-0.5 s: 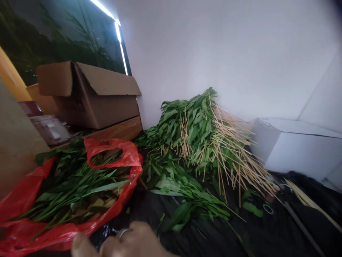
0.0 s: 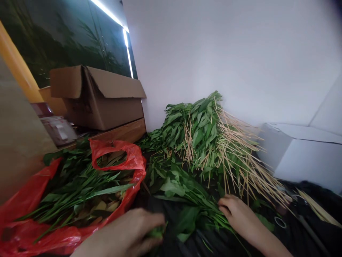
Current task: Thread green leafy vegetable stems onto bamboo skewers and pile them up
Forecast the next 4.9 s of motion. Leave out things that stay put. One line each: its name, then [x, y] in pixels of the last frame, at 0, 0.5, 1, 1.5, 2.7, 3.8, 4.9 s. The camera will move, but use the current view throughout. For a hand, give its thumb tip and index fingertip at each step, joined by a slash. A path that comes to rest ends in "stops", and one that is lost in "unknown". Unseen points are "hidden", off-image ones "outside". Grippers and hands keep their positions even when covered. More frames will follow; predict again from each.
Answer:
leafy green sprigs on a bamboo skewer: [192, 191] [194, 188] [194, 170] [184, 173] [195, 170] [198, 171] [197, 179]
left hand: [157, 235]/[158, 238] [164, 145]/[161, 142] [167, 144]/[162, 138] unknown
right hand: [222, 204]/[219, 211] [217, 205]/[211, 202] [212, 185]/[212, 186] [207, 183]/[205, 179] [206, 182]/[201, 177] [206, 183]/[204, 179] [204, 184]/[204, 190]

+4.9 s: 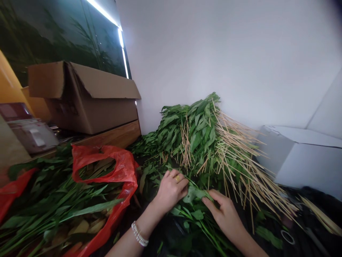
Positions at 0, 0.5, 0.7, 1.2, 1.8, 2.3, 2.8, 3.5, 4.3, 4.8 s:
leafy green sprigs on a bamboo skewer: [196, 191] [188, 187] [187, 187] [183, 189] [192, 203] [201, 197] [200, 197] [203, 198] [202, 198] [203, 202]
left hand: [187, 184]/[189, 184] [157, 159]/[159, 157] [157, 162]/[157, 159] [158, 164]/[158, 162] [195, 182]/[199, 186] [199, 195]/[196, 183] [197, 189]/[196, 185] [193, 195]/[195, 185] [195, 195]/[195, 187] [199, 192]/[195, 199]
right hand: [204, 196]/[204, 204] [205, 196]/[206, 204] [205, 197]/[203, 202] [204, 198]/[202, 200] [196, 203]/[194, 199] [206, 189]/[207, 196] [203, 195]/[202, 198] [207, 191]/[204, 193] [201, 200]/[200, 200] [208, 189]/[203, 194]

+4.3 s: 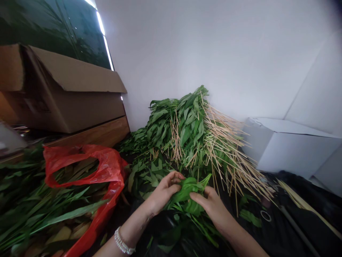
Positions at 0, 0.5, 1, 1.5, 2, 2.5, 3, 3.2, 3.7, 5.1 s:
leafy green sprigs on a bamboo skewer: [190, 191] [191, 195] [176, 186] [182, 183] [182, 180] [179, 176] [180, 176] [181, 175] [185, 180] [184, 182]
left hand: [183, 189]/[183, 181] [187, 186]/[184, 192] [140, 162]/[125, 153] [156, 164]/[155, 155] [180, 179]/[179, 179] [175, 174]/[172, 176] [174, 171]/[175, 177] [164, 166]/[164, 175] [177, 179]/[179, 177] [173, 179]/[176, 184]
right hand: [189, 193]/[188, 194] [195, 182]/[191, 187] [196, 187]/[195, 188] [204, 186]/[200, 186] [205, 190]/[196, 187] [196, 199]/[185, 189] [194, 186]/[197, 201] [195, 182]/[200, 199] [196, 184]/[203, 203] [194, 182]/[189, 185]

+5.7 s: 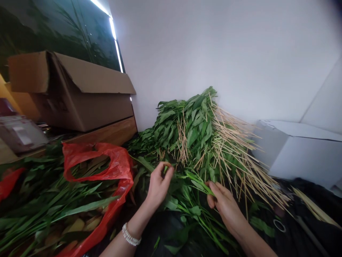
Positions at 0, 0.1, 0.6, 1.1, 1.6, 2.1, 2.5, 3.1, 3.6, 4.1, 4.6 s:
leafy green sprigs on a bamboo skewer: [197, 182] [197, 182] [195, 186] [194, 189] [194, 188] [195, 190] [196, 191] [193, 192] [191, 189] [194, 191] [196, 195]
handful of leafy green stems: [165, 171] [168, 177] hidden hidden hidden hidden hidden hidden [162, 169] [181, 182] [188, 198]
left hand: [172, 169]/[173, 169] [178, 174]/[178, 172] [187, 186]/[188, 181] [188, 187]/[188, 187] [188, 187]/[187, 187] [191, 191]/[190, 189] [190, 191]/[191, 188] [185, 190]/[186, 195] [163, 164]/[166, 170] [189, 186]/[184, 185] [191, 196]/[191, 193]
right hand: [209, 181]/[204, 188] [208, 182]/[204, 189] [204, 186]/[207, 202] [203, 193]/[199, 186] [201, 201]/[198, 202] [204, 195]/[197, 196] [202, 193]/[202, 192] [201, 194]/[197, 195] [207, 190]/[202, 189] [203, 193]/[199, 191] [202, 195]/[197, 194]

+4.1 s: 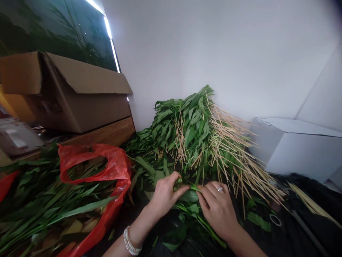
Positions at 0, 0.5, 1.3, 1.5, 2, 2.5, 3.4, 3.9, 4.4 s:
leafy green sprigs on a bamboo skewer: [191, 189] [193, 193] [187, 187] [188, 187] [189, 184] [192, 193] [192, 196] [193, 193] [197, 186]
handful of leafy green stems: [178, 181] [186, 196] [153, 168] [162, 172] [173, 186] [185, 201] [187, 201] [184, 193] [159, 172]
left hand: [186, 184]/[181, 183] [189, 195]/[189, 192] [158, 164]/[159, 169] [168, 169]/[167, 170] [178, 181]/[183, 179] [188, 196]/[191, 192] [190, 199]/[186, 198] [186, 189]/[187, 193] [163, 166]/[165, 174]
right hand: [200, 191]/[196, 189] [199, 193]/[194, 192] [206, 186]/[203, 187] [203, 188]/[200, 187] [203, 191]/[195, 184] [198, 193]/[193, 188] [201, 195]/[197, 200] [199, 192]/[196, 197] [209, 183]/[208, 193]

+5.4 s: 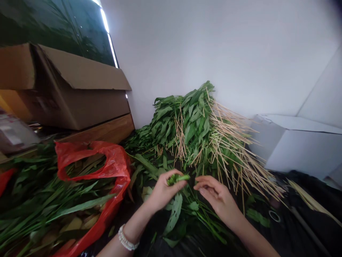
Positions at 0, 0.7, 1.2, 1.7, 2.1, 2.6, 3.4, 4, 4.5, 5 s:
leafy green sprigs on a bamboo skewer: [191, 190] [183, 191] [188, 181] [191, 170] [206, 160] [183, 170] [188, 173] [176, 179] [170, 188] [170, 191]
handful of leafy green stems: [175, 189] [152, 175] [153, 174] [153, 174] [154, 175] [182, 196] [184, 199] [139, 181] outside outside
left hand: [187, 182]/[185, 182] [156, 160]/[154, 162] [153, 157]/[157, 155] [160, 162]/[162, 163] [163, 164]/[164, 170] [187, 190]/[195, 180] [189, 194]/[192, 192] [135, 158]/[139, 160] outside outside/[203, 248]
right hand: [200, 188]/[196, 182] [201, 222]/[213, 224] [205, 190]/[205, 195] [205, 186]/[205, 190] [210, 179]/[208, 178] [198, 188]/[196, 188] [194, 194]/[192, 194] [196, 190]/[197, 191] [195, 200]/[192, 192] [195, 199]/[194, 193]

